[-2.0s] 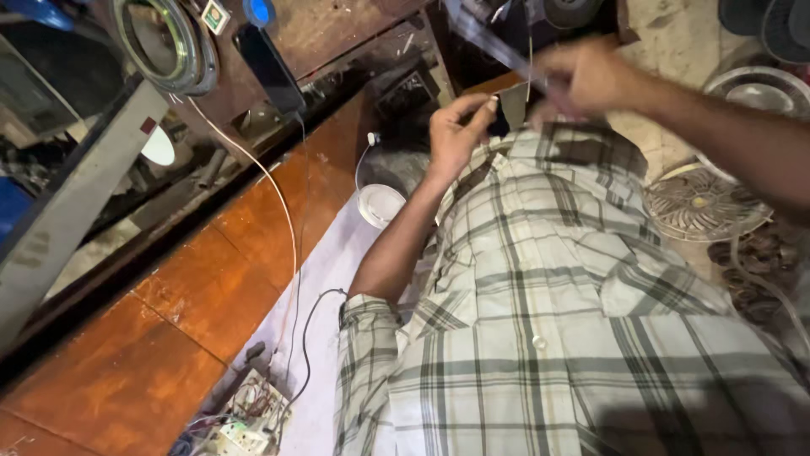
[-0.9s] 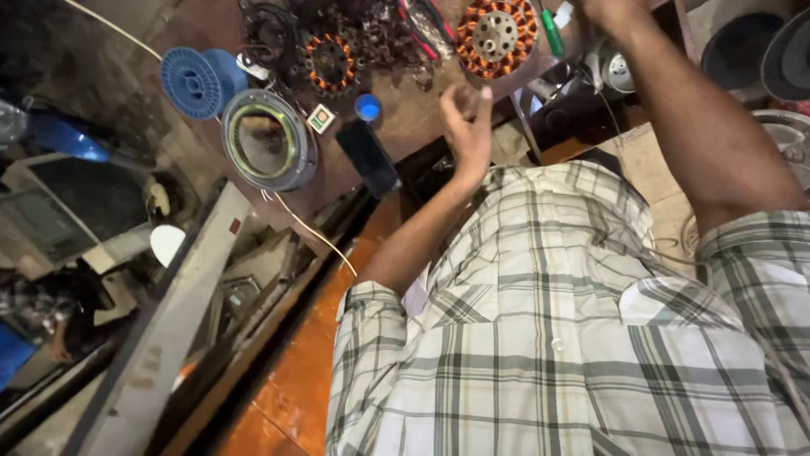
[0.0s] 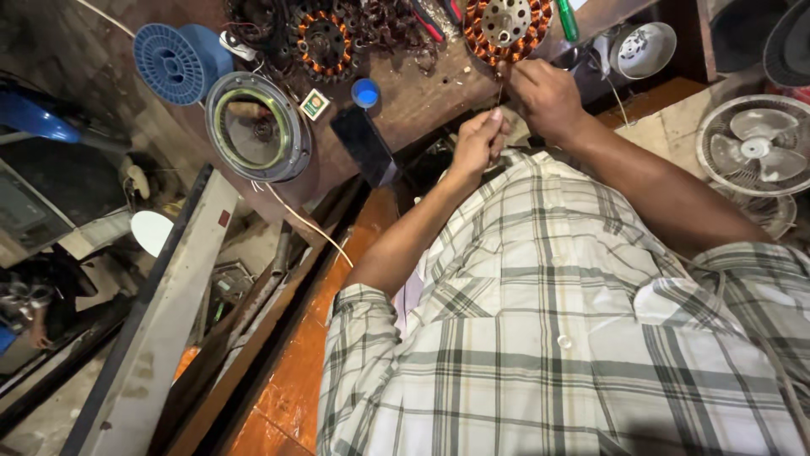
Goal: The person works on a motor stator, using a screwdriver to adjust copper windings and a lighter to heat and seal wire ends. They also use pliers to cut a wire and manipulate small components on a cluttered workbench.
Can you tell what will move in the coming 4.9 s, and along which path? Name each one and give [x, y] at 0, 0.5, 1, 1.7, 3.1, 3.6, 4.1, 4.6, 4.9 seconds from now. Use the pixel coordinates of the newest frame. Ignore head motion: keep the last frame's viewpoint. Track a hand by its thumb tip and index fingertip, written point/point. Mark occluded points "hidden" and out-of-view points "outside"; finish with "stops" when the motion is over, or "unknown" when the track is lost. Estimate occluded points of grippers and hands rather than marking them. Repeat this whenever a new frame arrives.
thin pale yellow insulation sleeve: hidden [548, 63] [573, 32] [560, 39] [561, 39] [551, 48] [553, 40] stops
left hand: [499, 105]/[510, 128] [538, 73]/[538, 52] [545, 62]/[543, 58] [549, 58]/[546, 53] [546, 59]/[544, 48] [550, 70]/[529, 33] [539, 63]/[538, 44] [540, 66]/[536, 41] [541, 60]/[541, 49]
right hand: [513, 87]/[507, 66] [547, 70]/[548, 63] [586, 20]/[577, 31] [571, 24]/[565, 32] [574, 26]/[562, 32] [562, 34]/[557, 42] [560, 29]/[559, 36] stops

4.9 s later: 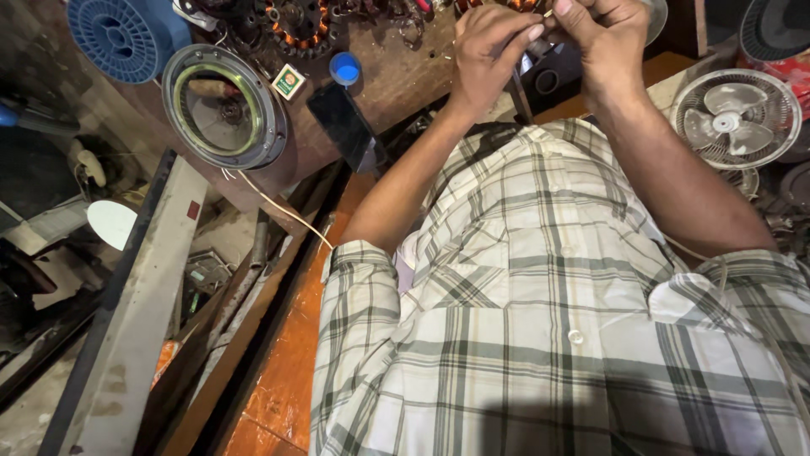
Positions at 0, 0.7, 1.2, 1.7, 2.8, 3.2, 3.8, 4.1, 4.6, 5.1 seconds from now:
thin pale yellow insulation sleeve: [549, 13] [550, 14] [544, 21] [540, 21] hidden hidden [527, 18] [547, 21] [556, 27] [548, 24]
left hand: [533, 34]/[534, 22] [532, 31]/[535, 19] [543, 35]/outside [537, 31]/[532, 17] [534, 21]/[533, 7] [519, 26]/[509, 16] [450, 18]/[451, 12] [524, 51]/[516, 26] [530, 51]/[531, 41] [534, 51]/[523, 6]
right hand: outside/[557, 7] [560, 1]/[557, 11] [556, 8]/[553, 16] [551, 7]/[547, 15] [541, 23]/[536, 14] [521, 31]/[519, 18] [531, 12]/[527, 10] [542, 23]/[540, 23] [552, 27]/[552, 25] [542, 25]/[541, 22]

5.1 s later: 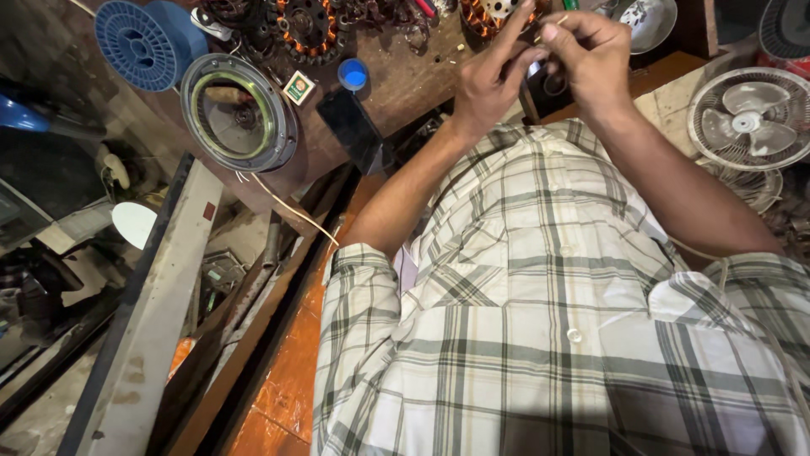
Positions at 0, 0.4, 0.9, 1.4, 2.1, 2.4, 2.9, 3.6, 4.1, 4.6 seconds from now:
thin pale yellow insulation sleeve: [553, 27] [563, 21] [576, 13] [563, 22] [563, 20] [549, 30] [558, 25] [545, 24] stops
left hand: [539, 53]/[527, 10] [521, 46]/[511, 22] [532, 43]/[532, 35] [539, 45]/[537, 38] [543, 49]/[535, 27] [534, 42]/[530, 27] [533, 49]/[532, 39] [528, 44]/[524, 28] [530, 42]/[526, 13] [527, 45]/[525, 33]
right hand: [547, 27]/[546, 24] [520, 40]/[522, 26] [585, 2]/[580, 8] [571, 7]/[564, 15] [553, 21]/[551, 27] [546, 26]/[545, 26] [552, 26]/[553, 26] [540, 26]/[541, 23] [543, 25]/[543, 24] [536, 27]/[538, 31]

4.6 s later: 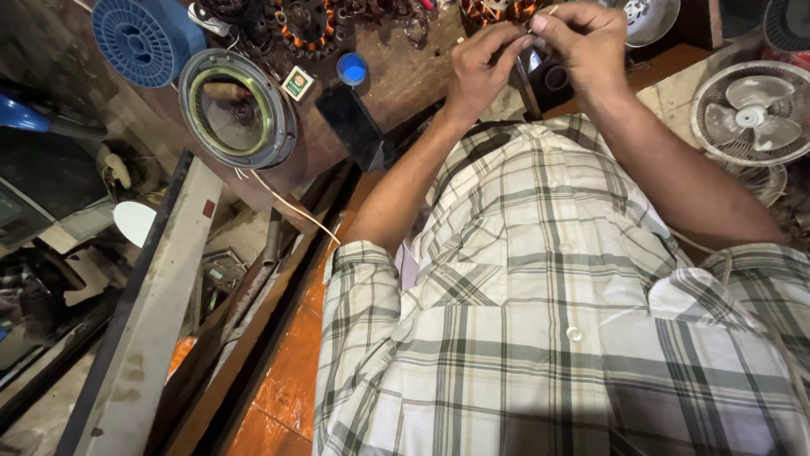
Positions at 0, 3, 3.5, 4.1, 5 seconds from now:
thin pale yellow insulation sleeve: [545, 16] hidden hidden [613, 6] [593, 12]
left hand: [528, 38]/[526, 26] [532, 33]/outside [555, 53]/[558, 36] [554, 40]/[553, 32] [556, 38]/[554, 29]
right hand: [537, 19]/[538, 24] outside [529, 27]/[532, 14] [602, 16]/[604, 20] [589, 13]/[586, 15]

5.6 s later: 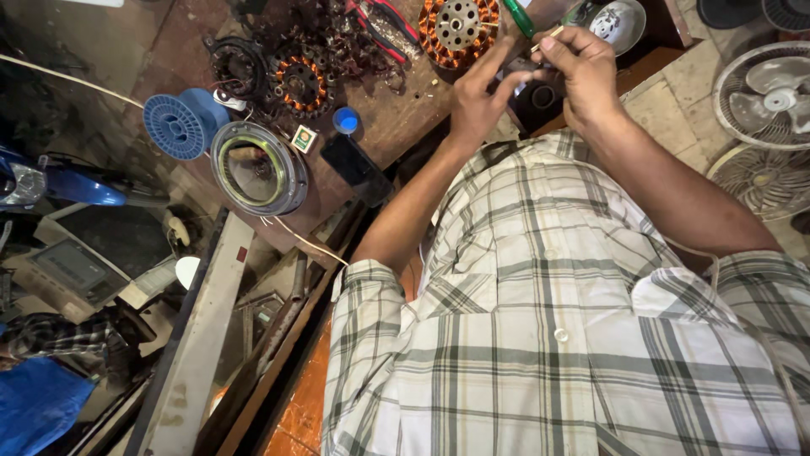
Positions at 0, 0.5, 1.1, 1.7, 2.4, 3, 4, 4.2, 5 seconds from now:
thin pale yellow insulation sleeve: [549, 38] [554, 31] [564, 25] [560, 27] [557, 28] [553, 30] [543, 38] [537, 40] hidden
left hand: [527, 72]/[515, 40] [519, 60]/[517, 43] [526, 54]/[522, 46] [525, 47]/[527, 41] [524, 51]/[528, 45] [523, 52]/[523, 42] [523, 62]/[512, 39] [518, 59]/[516, 43] [495, 76]/[488, 54]
right hand: [546, 40]/[542, 41] [549, 34]/[550, 37] [565, 23]/[564, 32] [559, 26]/[559, 32] [554, 26]/[555, 33] [550, 31]/[551, 38] [540, 40]/[540, 42] [536, 43]/[535, 45] [497, 72]/[497, 64]

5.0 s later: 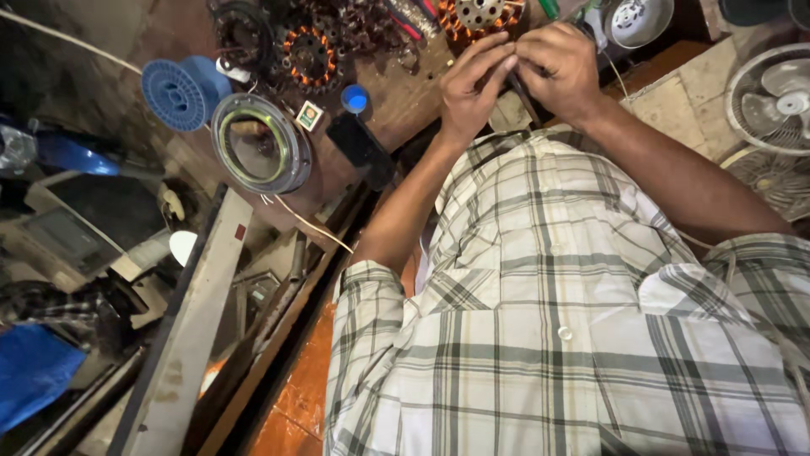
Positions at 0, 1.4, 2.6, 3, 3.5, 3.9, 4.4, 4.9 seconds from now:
thin pale yellow insulation sleeve: hidden hidden [581, 10] [563, 24] hidden hidden hidden hidden
left hand: [512, 61]/[507, 37] [529, 54]/[534, 25] [544, 46]/[539, 41] [551, 45]/[542, 23] [542, 56]/[533, 22] [498, 80]/[488, 62] [529, 71]/[522, 60] [533, 67]/[536, 60]
right hand: [514, 57]/[515, 49] [538, 39]/[540, 32] [578, 12]/[577, 14] [563, 23]/[561, 24] [538, 38]/[536, 29] [559, 33]/outside [583, 45]/[574, 28] [535, 76]/[536, 55]

